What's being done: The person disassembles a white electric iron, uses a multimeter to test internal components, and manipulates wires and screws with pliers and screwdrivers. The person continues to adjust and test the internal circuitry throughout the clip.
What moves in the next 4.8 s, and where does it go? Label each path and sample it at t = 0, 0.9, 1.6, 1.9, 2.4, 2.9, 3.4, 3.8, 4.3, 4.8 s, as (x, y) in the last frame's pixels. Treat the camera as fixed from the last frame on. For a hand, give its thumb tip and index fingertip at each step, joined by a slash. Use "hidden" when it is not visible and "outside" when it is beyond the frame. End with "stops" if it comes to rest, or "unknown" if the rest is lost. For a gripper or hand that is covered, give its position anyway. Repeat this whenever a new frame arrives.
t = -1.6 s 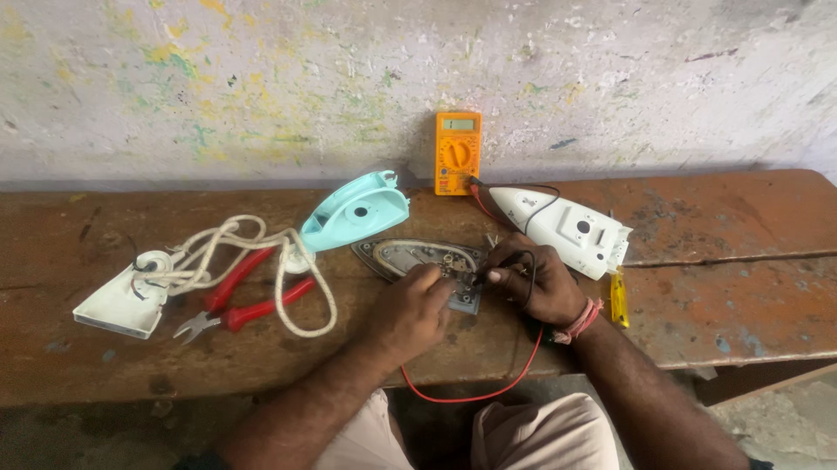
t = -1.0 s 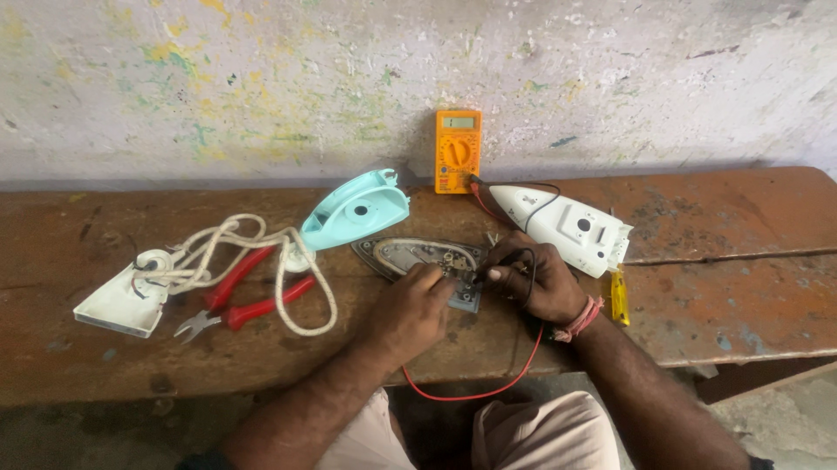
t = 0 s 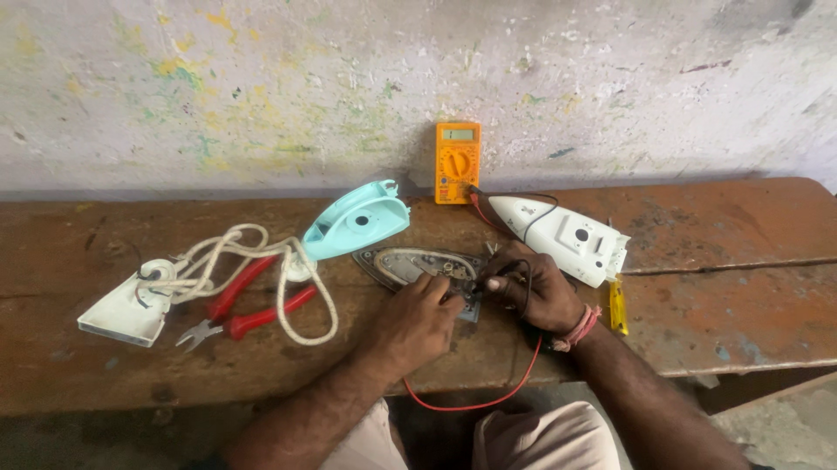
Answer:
black multimeter probe: (498, 273) (498, 281) (499, 287) (498, 286) (497, 277) (497, 277) (496, 275) (496, 277) (647, 228) hidden
red multimeter lead: (471, 407) (471, 409) (470, 408) (470, 408) (469, 407) (469, 407) (469, 408) (470, 409) (474, 404) (501, 401)
left hand: (449, 320)/(449, 309) (447, 314)/(453, 296) (447, 316)/(449, 301) (446, 318)/(447, 304) (448, 318)/(449, 302) (449, 321)/(450, 302) (448, 318)/(448, 303) (450, 321)/(450, 303) (436, 298)/(444, 282) (430, 279)/(437, 270)
right hand: (487, 285)/(484, 281) (493, 296)/(487, 284) (489, 303)/(482, 291) (487, 301)/(482, 289) (492, 286)/(490, 279) (490, 285)/(490, 280) (491, 282)/(491, 279) (491, 283)/(491, 277) (632, 218)/(628, 207) (698, 274)/(681, 230)

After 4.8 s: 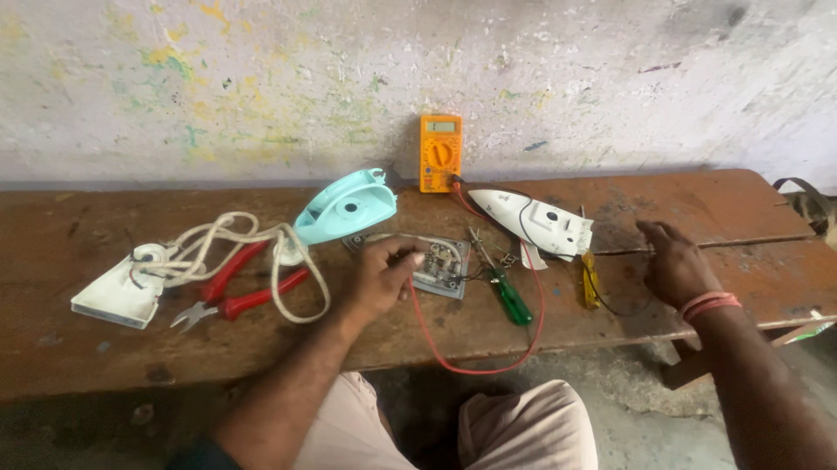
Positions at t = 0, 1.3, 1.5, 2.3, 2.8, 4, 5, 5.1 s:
green-handled screwdriver: (505, 287) (506, 229) (479, 219) (463, 215) (451, 219) (439, 229) stops
left hand: (418, 261)/(425, 253) (461, 254)/(468, 236) (461, 258)/(462, 251) (456, 264)/(457, 255) (457, 264)/(460, 258) (457, 265)/(452, 260) stops
right hand: (658, 257)/(643, 218) (522, 219)/(523, 188) (485, 210)/(483, 174) (457, 213)/(466, 178) (452, 181)/(439, 197) (445, 169)/(444, 196) (443, 151)/(439, 201) (448, 155)/(439, 196)

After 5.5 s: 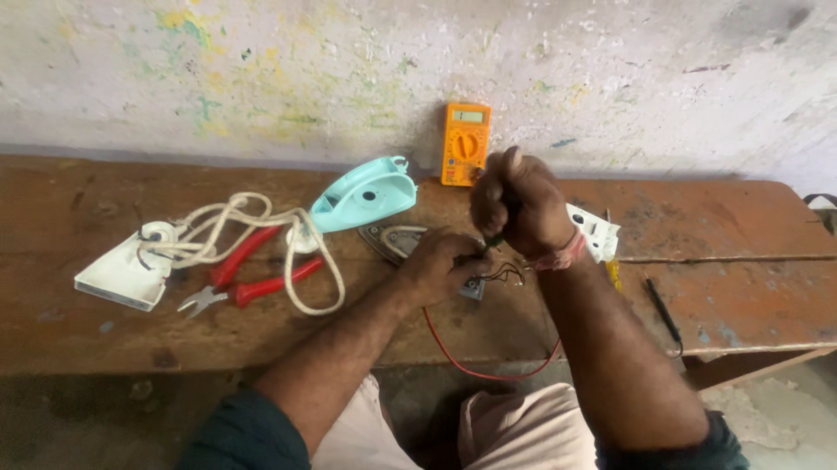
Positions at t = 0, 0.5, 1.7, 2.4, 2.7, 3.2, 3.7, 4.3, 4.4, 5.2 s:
green-handled screwdriver: (494, 235) (489, 231) (489, 232) (494, 228) (496, 235) (496, 225) (497, 222) (529, 243) (541, 255) (561, 291)
left hand: (489, 269)/(486, 262) (488, 265)/(478, 259) (486, 266)/(476, 257) (486, 257)/(477, 255) (489, 266)/(483, 259) (486, 264)/(484, 257) (486, 263)/(490, 257) (468, 272)/(479, 265) (469, 276)/(480, 269) (468, 268)/(487, 254)
right hand: (518, 140)/(495, 188) (493, 146)/(481, 198) (498, 146)/(481, 192) (506, 163)/(488, 181) (507, 151)/(493, 199) (487, 157)/(477, 193) (491, 227)/(485, 203) (532, 246)/(532, 233) (557, 258)/(554, 245) (575, 310)/(590, 306)

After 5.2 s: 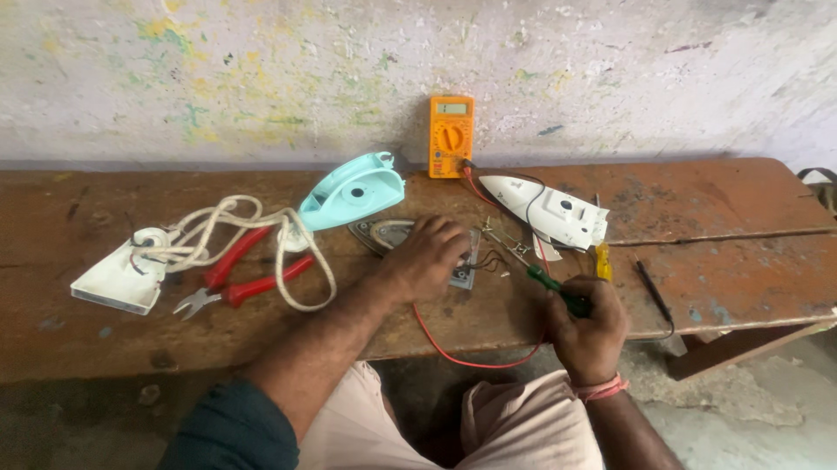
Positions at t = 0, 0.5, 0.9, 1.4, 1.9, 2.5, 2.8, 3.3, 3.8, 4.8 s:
left hand: (451, 258)/(468, 243) (454, 256)/(463, 248) (459, 249)/(471, 228) (467, 252)/(469, 246) (466, 244)/(470, 237) (462, 236)/(461, 233) (458, 231)/(456, 228) (490, 309)/(484, 303) (482, 285)/(481, 276) (461, 253)/(475, 242)
right hand: (554, 293)/(569, 288) (559, 293)/(574, 289) (562, 291)/(578, 287) (560, 294)/(575, 291) (538, 297)/(552, 292) (532, 299)/(541, 289) (532, 297)/(538, 284) (536, 296)/(544, 284) stops

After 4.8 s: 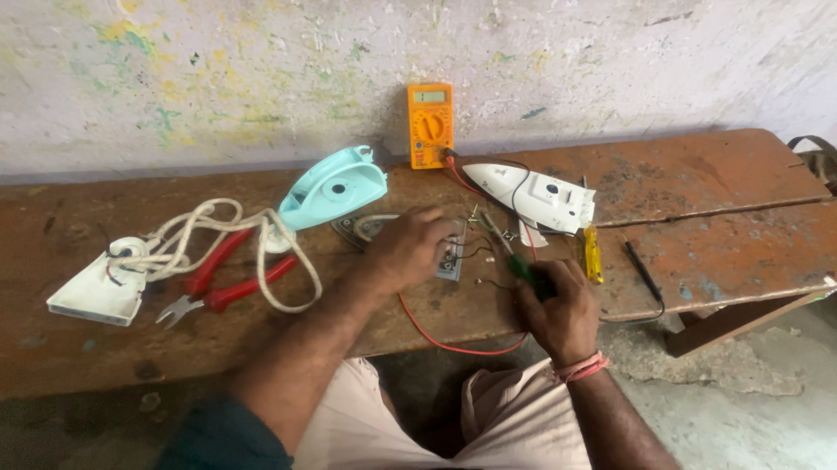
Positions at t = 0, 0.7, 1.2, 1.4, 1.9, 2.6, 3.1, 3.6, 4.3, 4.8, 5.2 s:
green-handled screwdriver: (518, 265) (501, 231) (442, 200) (446, 202) (443, 200) (435, 208) (435, 211) (435, 213) (438, 211) (446, 206) (448, 210)
metal iron soleplate: (392, 235) (414, 240) (393, 229) (393, 231) (393, 228) (395, 228) (394, 229) (392, 226) (406, 239) stops
left hand: (446, 243)/(459, 231) (413, 219)/(404, 193) (444, 248)/(440, 243) (443, 249)/(441, 241) (442, 250)/(435, 243) (440, 247)/(433, 242) (441, 248)/(435, 241) (437, 242)/(435, 237) (367, 240)/(372, 199) (367, 251)/(376, 234) (370, 256)/(381, 238)
right hand: (522, 283)/(535, 270) (510, 236)/(521, 217) (435, 212)/(424, 169) (438, 210)/(429, 168) (431, 210)/(427, 203) (428, 134)/(417, 174) (429, 138)/(424, 170) (443, 119)/(430, 170) (423, 199)/(438, 180) (430, 194)/(452, 172) (435, 193)/(456, 175)

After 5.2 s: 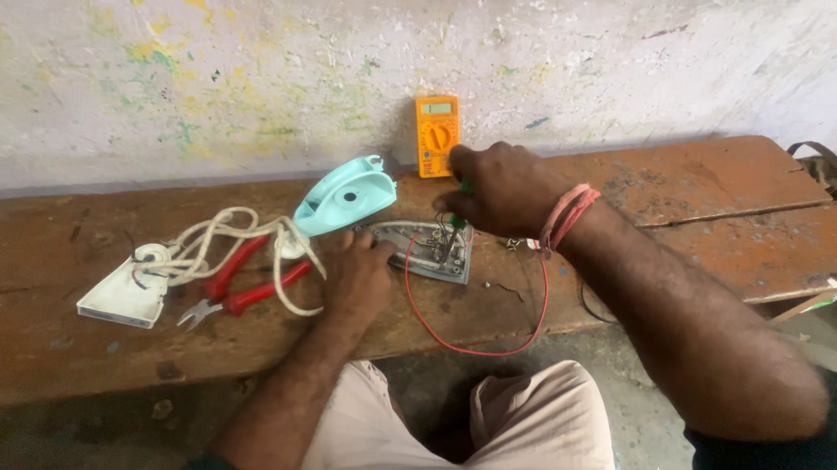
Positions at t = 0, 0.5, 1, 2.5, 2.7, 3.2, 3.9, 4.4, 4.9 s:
left hand: (382, 264)/(392, 247) (410, 217)/(417, 202) (409, 225)/(414, 219) (394, 215)/(402, 207) (395, 216)/(402, 208) (397, 215)/(402, 208) (395, 217)/(401, 212) (400, 216)/(405, 209) (457, 273)/(437, 258)
right hand: (447, 202)/(467, 185) (448, 206)/(460, 184) (441, 206)/(456, 194) (455, 211)/(449, 202) (456, 195)/(470, 179) (453, 198)/(466, 188) (445, 204)/(458, 180) (453, 203)/(462, 185) (462, 213)/(464, 195)

